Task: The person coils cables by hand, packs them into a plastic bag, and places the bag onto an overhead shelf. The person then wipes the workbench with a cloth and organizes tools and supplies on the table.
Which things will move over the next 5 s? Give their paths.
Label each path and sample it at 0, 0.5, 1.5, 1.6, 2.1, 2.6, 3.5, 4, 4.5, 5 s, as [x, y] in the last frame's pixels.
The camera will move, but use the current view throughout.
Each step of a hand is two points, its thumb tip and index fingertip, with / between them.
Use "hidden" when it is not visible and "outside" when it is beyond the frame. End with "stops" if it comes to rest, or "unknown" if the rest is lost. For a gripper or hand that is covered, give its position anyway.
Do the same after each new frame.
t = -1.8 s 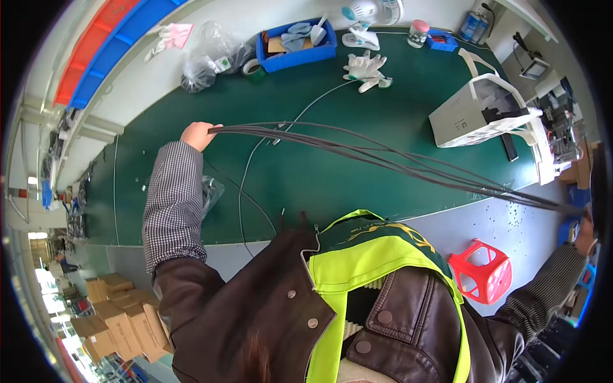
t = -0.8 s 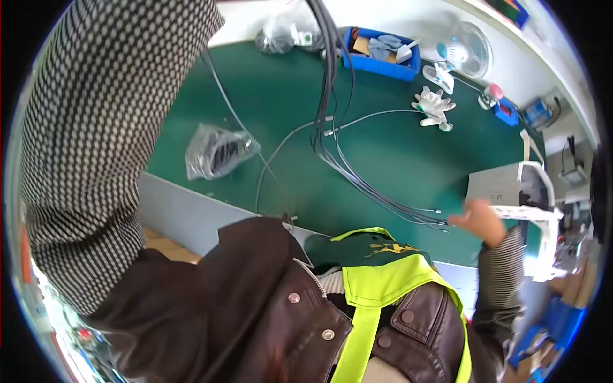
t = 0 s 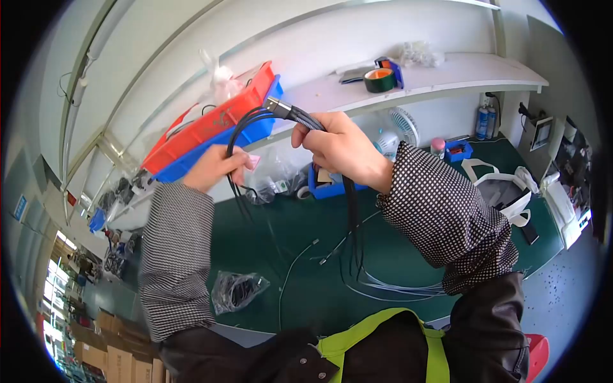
bundle of dark gray cables: [347, 182] [332, 180] [459, 131] [411, 166] [381, 222] [319, 230] [258, 163] [224, 193] [272, 235] [314, 228]
left hand: [245, 156]/[246, 168] [276, 102]/[295, 107] [291, 153]/[284, 159] [339, 183]/[317, 183] [363, 209]/[342, 196] [323, 188]/[333, 184] [152, 74]/[143, 92] [158, 127]/[155, 151] [282, 226]/[283, 211] [328, 239]/[322, 228]
right hand: [311, 143]/[297, 148] [279, 100]/[286, 118] [478, 247]/[468, 262] [440, 266]/[428, 279] [400, 235]/[407, 203] [306, 136]/[316, 145] [308, 223]/[304, 218] [308, 241]/[314, 238] [331, 211]/[334, 207] [326, 205]/[328, 200]

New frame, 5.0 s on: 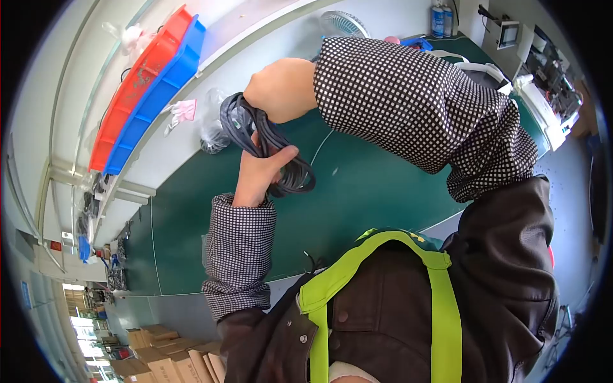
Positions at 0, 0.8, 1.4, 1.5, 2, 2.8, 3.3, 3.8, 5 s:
bundle of dark gray cables: [268, 144] [271, 143] [277, 144] [279, 144] [270, 156] [247, 154] [208, 185] [285, 168] [244, 230]
left hand: [290, 152]/[279, 142] [283, 136]/[283, 133] [290, 135]/[291, 128] [292, 131]/[293, 125] [282, 158]/[285, 154] [263, 145]/[265, 146] [203, 180]/[207, 175] [296, 182]/[302, 181] [264, 240]/[262, 239]
right hand: [274, 110]/[275, 105] [280, 108]/[283, 101] [269, 113]/[269, 102] [268, 111]/[269, 99] [284, 122]/[268, 99] [297, 162]/[300, 159] [336, 153]/[338, 155] [296, 166]/[292, 162] [335, 134]/[327, 127]

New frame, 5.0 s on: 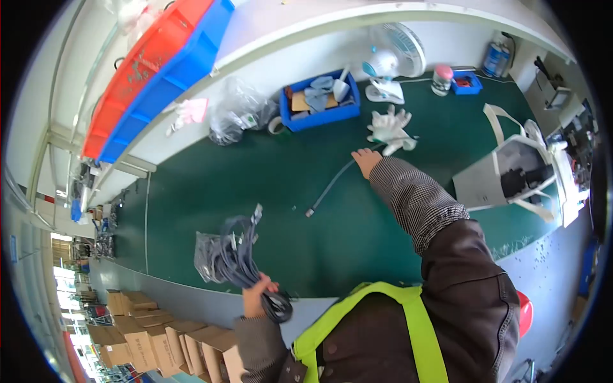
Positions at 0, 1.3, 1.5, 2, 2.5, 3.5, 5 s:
bundle of dark gray cables: [247, 266] [309, 252] [297, 251] [321, 260] [306, 259] [314, 254] [336, 256]
single short gray cable: [343, 170] [309, 223] [286, 214] hidden hidden hidden hidden
left hand: [267, 280]/[265, 278] [324, 287]/[322, 279] [314, 278]/[313, 270] [320, 285]/[317, 274] [315, 275]/[317, 267] [332, 275]/[309, 250] [315, 259]/[315, 253]
right hand: [362, 165]/[355, 154] [333, 240]/[318, 216] [331, 233]/[318, 227] [341, 278]/[304, 237] [326, 280]/[317, 241] [307, 280]/[298, 260] [333, 271]/[315, 246]

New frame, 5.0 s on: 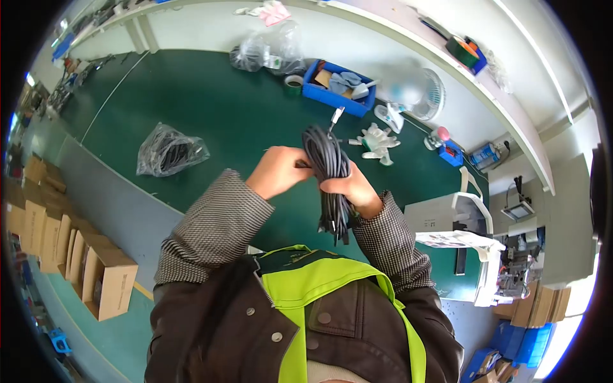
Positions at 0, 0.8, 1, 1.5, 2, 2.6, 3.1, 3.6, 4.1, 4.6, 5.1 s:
bundle of dark gray cables: [330, 177] [285, 189] [277, 194] [272, 220] [283, 224] [246, 213] [244, 213] [242, 217] [238, 217] [233, 210] [320, 207]
clear plastic bag of cables: [170, 152] [171, 151] [173, 152] [224, 194] [230, 197] [225, 196] [223, 203] [223, 198] [221, 200] [222, 198] [324, 201]
left hand: [308, 172]/[308, 169] [164, 159]/[166, 145] [174, 162]/[181, 137] [237, 226]/[247, 195] [241, 234]/[247, 200] [242, 238]/[247, 212] [242, 241]/[240, 245] [236, 245]/[233, 239] [229, 245]/[228, 243] [217, 223]/[220, 218] [294, 219]/[301, 222]
right hand: [326, 185]/[318, 159] [278, 187]/[277, 178] [266, 191]/[266, 181] [265, 228]/[262, 226] [281, 234]/[280, 230] [238, 198]/[234, 200] [237, 192]/[235, 193] [235, 194]/[232, 199] [234, 196]/[231, 203] [235, 181]/[228, 184] [318, 182]/[313, 185]

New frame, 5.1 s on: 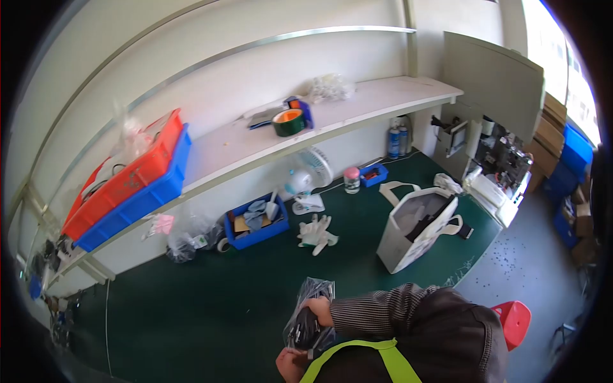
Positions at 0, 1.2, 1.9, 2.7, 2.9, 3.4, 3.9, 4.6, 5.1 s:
bundle of dark gray cables: [306, 326] [302, 321] [300, 319] [297, 317] [286, 323] [287, 343] [279, 344] stops
clear plastic bag of cables: [309, 316] [299, 315] [307, 308] [296, 316] [284, 323] [286, 341] [277, 344] [263, 348] [264, 343]
left hand: [292, 350]/[298, 348] [290, 331]/[293, 339] [298, 326]/[297, 340] [268, 332]/[273, 342] [256, 332]/[259, 342] [275, 362]/[279, 371] [275, 361]/[281, 371] [280, 356]/[285, 369] [283, 355]/[285, 367]
right hand: [288, 313]/[289, 316] [293, 317]/[307, 310] [324, 311]/[322, 320] [329, 302]/[319, 295] [321, 319]/[324, 315] [313, 340]/[318, 335] [307, 345]/[309, 341] [296, 344]/[299, 337] [297, 343]/[294, 338]

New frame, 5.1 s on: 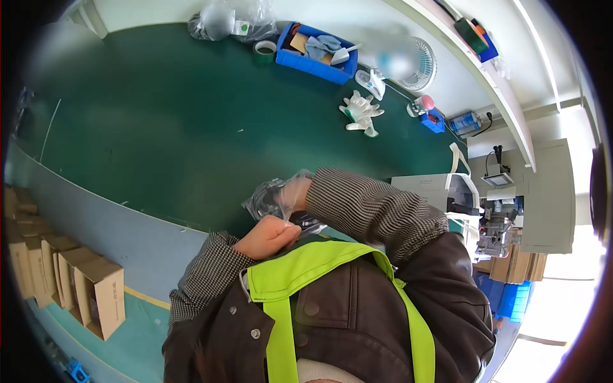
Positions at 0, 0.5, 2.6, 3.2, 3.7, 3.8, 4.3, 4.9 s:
bundle of dark gray cables: [278, 201] [303, 201] hidden [300, 209] [324, 199] [319, 202] [308, 197] hidden
clear plastic bag of cables: [278, 199] [304, 199] [288, 193] [301, 205] [329, 200] [322, 202] [316, 200] [311, 200]
left hand: [296, 231]/[283, 247] [280, 225]/[274, 247] [302, 212]/[285, 175] [285, 185]/[294, 193] [296, 195]/[300, 205] [298, 197]/[299, 207] [302, 212]/[303, 220] [307, 214]/[305, 227]
right hand: [293, 213]/[291, 203] [351, 200]/[358, 197] [284, 207]/[287, 212] [329, 204]/[332, 202] [344, 217]/[342, 208] [344, 211]/[338, 202] [315, 222]/[312, 218] [297, 222]/[294, 218]

